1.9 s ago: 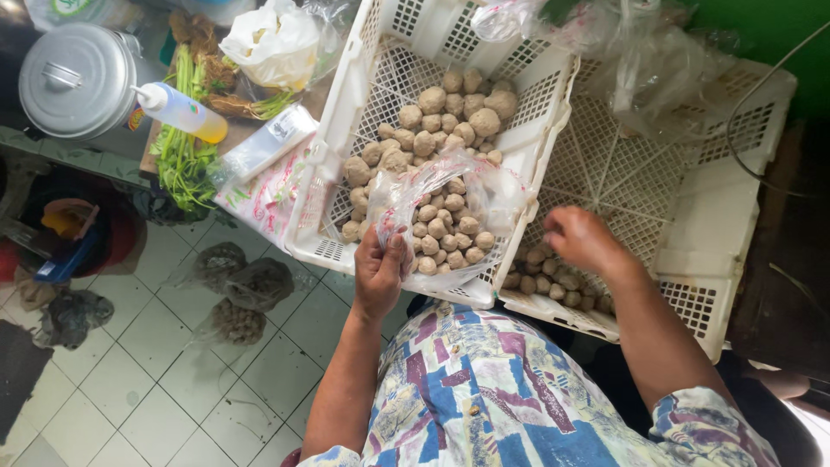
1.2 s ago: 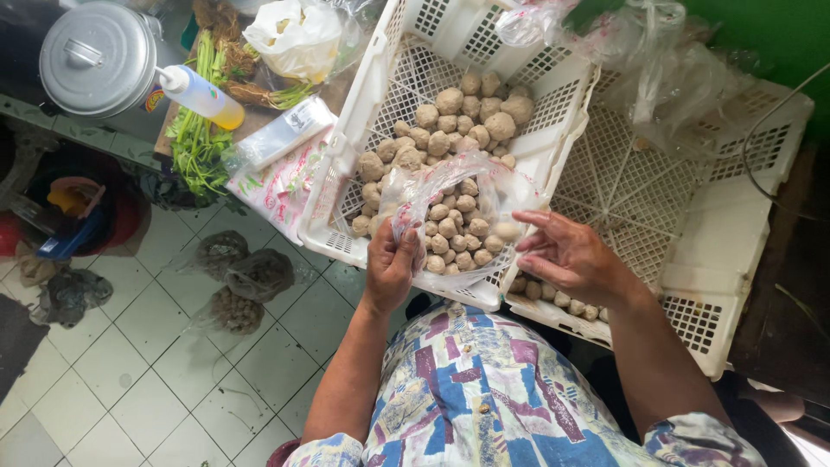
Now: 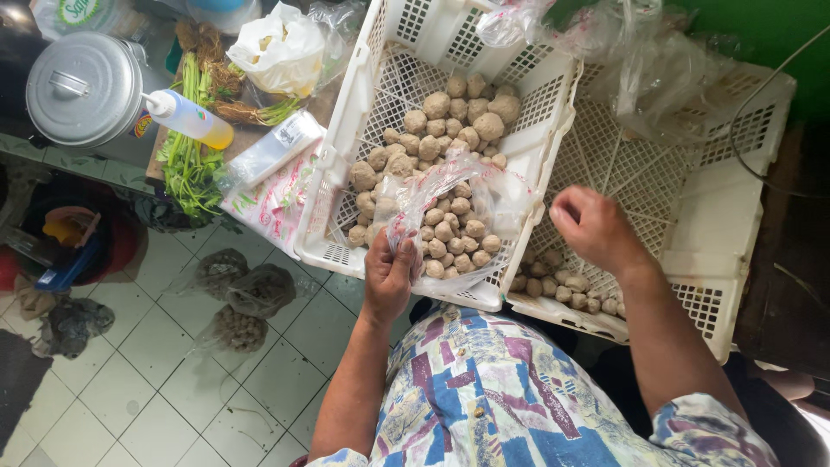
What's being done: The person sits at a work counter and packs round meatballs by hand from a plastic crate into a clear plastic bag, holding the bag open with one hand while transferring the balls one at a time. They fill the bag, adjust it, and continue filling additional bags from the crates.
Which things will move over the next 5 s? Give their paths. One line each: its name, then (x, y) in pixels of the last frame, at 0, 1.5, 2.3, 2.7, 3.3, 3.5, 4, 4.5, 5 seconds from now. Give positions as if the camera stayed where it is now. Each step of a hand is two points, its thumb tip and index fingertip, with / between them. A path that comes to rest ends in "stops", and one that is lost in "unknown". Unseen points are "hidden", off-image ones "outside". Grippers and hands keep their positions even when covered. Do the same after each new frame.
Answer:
clear plastic bag of meatballs: (451, 223) (460, 222) (414, 241) (387, 229) (375, 220) (399, 217) (459, 224) (485, 222) (473, 215)
left hand: (409, 241)/(415, 236) (414, 239)/(422, 235) (383, 251)/(387, 255) (359, 240)/(362, 244) (346, 235)/(349, 239) (365, 235)/(368, 238) (412, 235)/(418, 233) (435, 234)/(441, 231) (426, 228)/(431, 221)
right hand: (550, 217)/(552, 213) (538, 259)/(523, 235) (519, 227)/(527, 198) (467, 252)/(471, 243) (500, 215)/(516, 197) (479, 224)/(485, 200) (539, 263)/(523, 242) (570, 216)/(567, 202) (576, 258)/(570, 245)

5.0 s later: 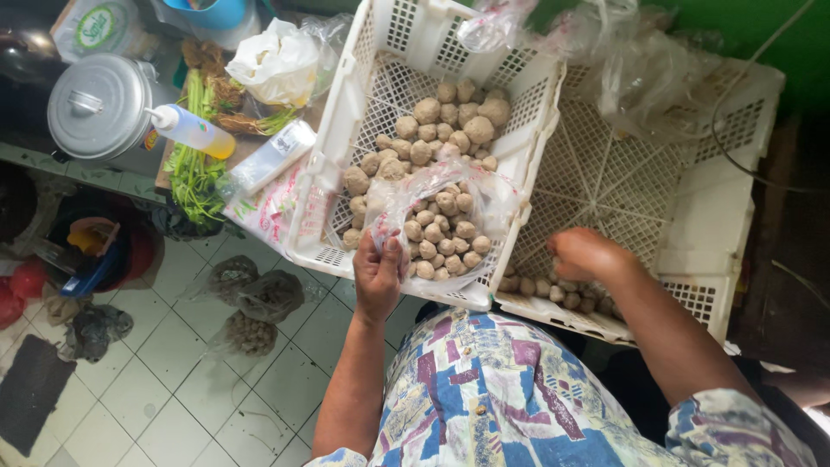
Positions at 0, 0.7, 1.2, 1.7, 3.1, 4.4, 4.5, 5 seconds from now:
clear plastic bag of meatballs: (440, 226) (418, 227) (410, 229) (413, 226) (419, 233) (407, 231) (407, 228) (416, 231)
left hand: (394, 239)/(400, 233) (378, 242)/(385, 239) (373, 246)/(380, 242) (375, 245)/(380, 242) (380, 249)/(385, 246) (372, 248)/(376, 245) (373, 246)/(378, 245) (378, 249)/(383, 246)
right hand: (554, 268)/(549, 255) (544, 279)/(530, 264) (493, 242)/(486, 216) (542, 249)/(546, 243) (538, 275)/(519, 258) (556, 274)/(556, 261) (534, 270)/(538, 261) (510, 277)/(509, 256)

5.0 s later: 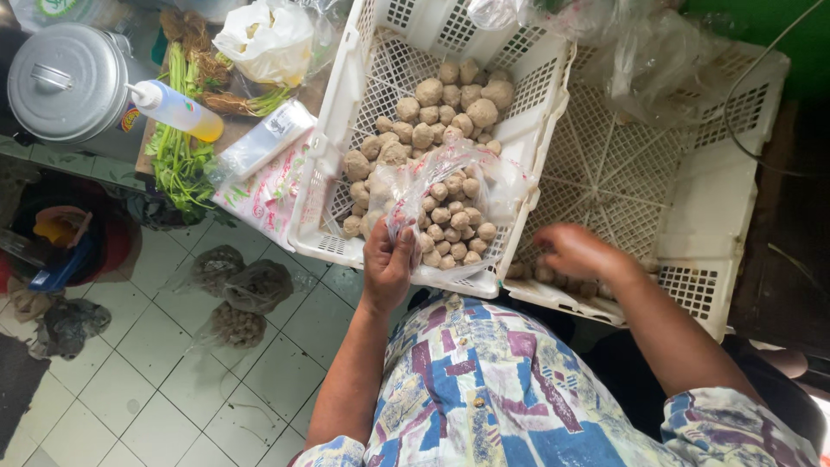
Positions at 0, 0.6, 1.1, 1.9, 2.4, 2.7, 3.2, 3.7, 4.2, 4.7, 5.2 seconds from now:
clear plastic bag of meatballs: (450, 210) (454, 212) (450, 213) (444, 212) (449, 206) (451, 204) (472, 196) (477, 196) (461, 208) (444, 226) (453, 226)
left hand: (410, 229)/(414, 227) (413, 231)/(419, 228) (412, 229)/(418, 225) (405, 233)/(411, 229) (410, 223)/(414, 219) (411, 224)/(418, 219) (427, 214)/(431, 210) (432, 214)/(436, 208) (421, 224)/(425, 218) (407, 240)/(413, 235) (412, 236)/(418, 233)
right hand: (535, 259)/(532, 238) (521, 282)/(497, 258) (525, 277)/(510, 253) (555, 194)/(560, 184) (548, 251)/(546, 244) (535, 197)/(528, 178) (587, 206)/(569, 195) (547, 193)/(545, 176) (534, 275)/(508, 260) (531, 284)/(512, 285) (525, 274)/(509, 242)

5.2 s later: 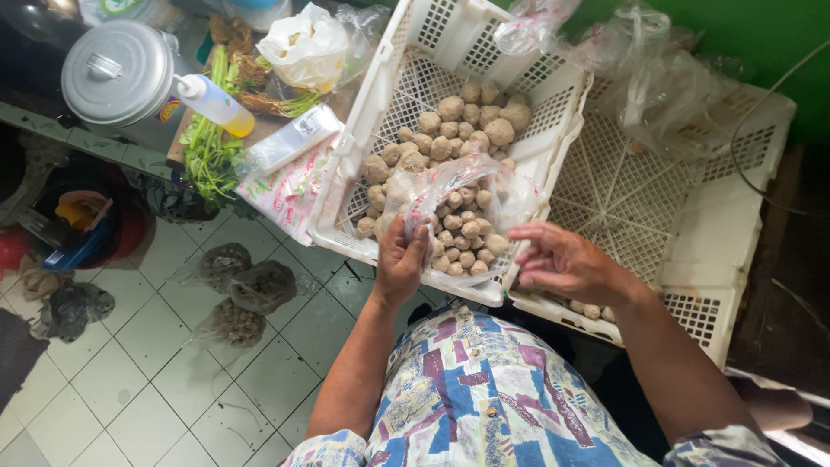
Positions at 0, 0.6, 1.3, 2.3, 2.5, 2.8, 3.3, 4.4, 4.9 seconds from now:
clear plastic bag of meatballs: (463, 222) (477, 217) (478, 212) (460, 210) (463, 208) stops
right hand: (529, 274)/(515, 244) (580, 271)/(571, 259) (571, 291)/(554, 277) (576, 289)/(557, 273) (584, 294)/(576, 278) (566, 236)/(557, 220) (527, 262)/(517, 253) (553, 275)/(530, 266) (561, 236)/(560, 217)

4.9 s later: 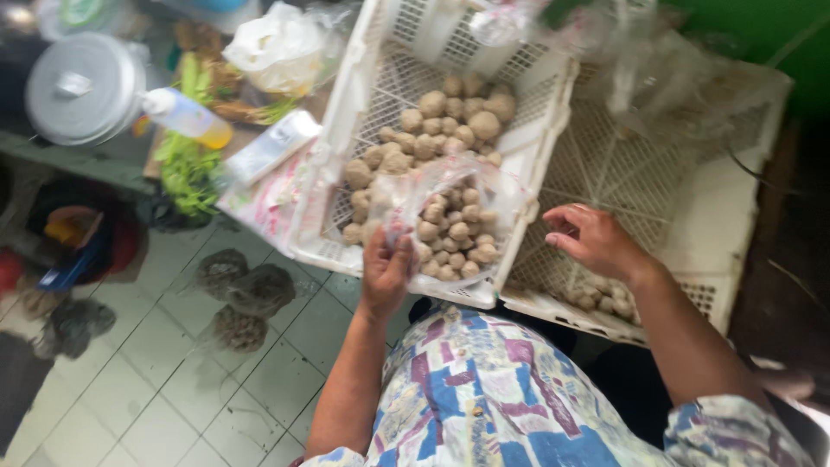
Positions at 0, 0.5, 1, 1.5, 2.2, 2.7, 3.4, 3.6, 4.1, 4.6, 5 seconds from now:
clear plastic bag of meatballs: (450, 223) (465, 218) (462, 220) (457, 219) (429, 225) (448, 215) (468, 212) (481, 209) (499, 201) (450, 220) (415, 228)
small round meatball: hidden hidden hidden hidden hidden hidden hidden hidden hidden (547, 251) (530, 261)
left hand: (408, 238)/(411, 231) (416, 234)/(420, 229) (417, 239)/(420, 233) (414, 233)/(417, 227) (400, 238)/(401, 239) (398, 237)/(401, 228) (414, 232)/(414, 223) (425, 227)/(425, 222) (444, 214)/(442, 208) (410, 233)/(414, 226) (386, 240)/(389, 236)
right hand: (550, 241)/(548, 220) (608, 276)/(607, 277) (576, 247)/(577, 231) (568, 285)/(564, 274) (551, 260)/(541, 228) (638, 276)/(629, 256) (607, 286)/(613, 281) (594, 264)/(592, 258) (625, 241)/(618, 225) (537, 263)/(538, 243) (515, 268)/(527, 251)

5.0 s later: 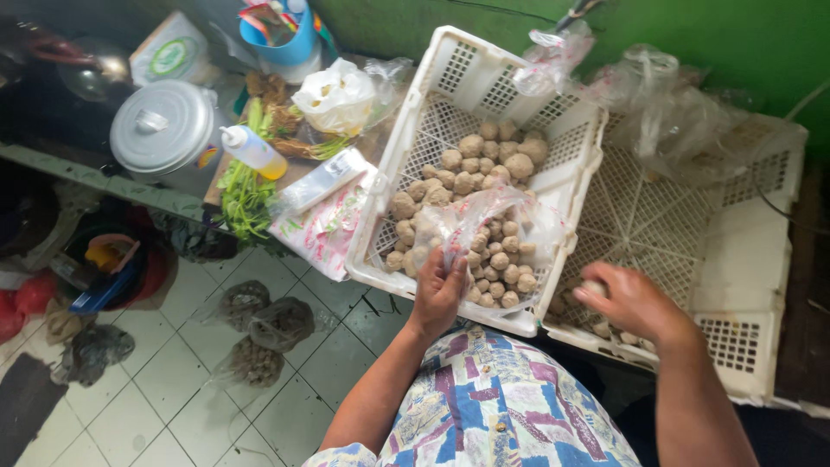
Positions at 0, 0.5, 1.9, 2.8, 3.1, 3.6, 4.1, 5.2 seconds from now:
clear plastic bag of meatballs: (493, 252) (512, 247) (540, 244) (518, 243) (518, 244) (526, 234) (552, 225) (554, 225)
small round meatball: hidden hidden (644, 288) (591, 277) hidden hidden hidden hidden
left hand: (464, 262)/(467, 259) (470, 260)/(472, 255) (499, 255)/(500, 250) (483, 257)/(486, 252) (484, 257)/(487, 253) (499, 243)/(498, 245) (516, 232)/(517, 227) (518, 227)/(521, 229)
right hand: (579, 295)/(587, 280) (640, 284)/(638, 264) (638, 303)/(628, 286) (604, 291)/(590, 267) (597, 299)/(589, 280) (602, 305)/(575, 283) (618, 297)/(599, 272) (627, 293)/(603, 279)

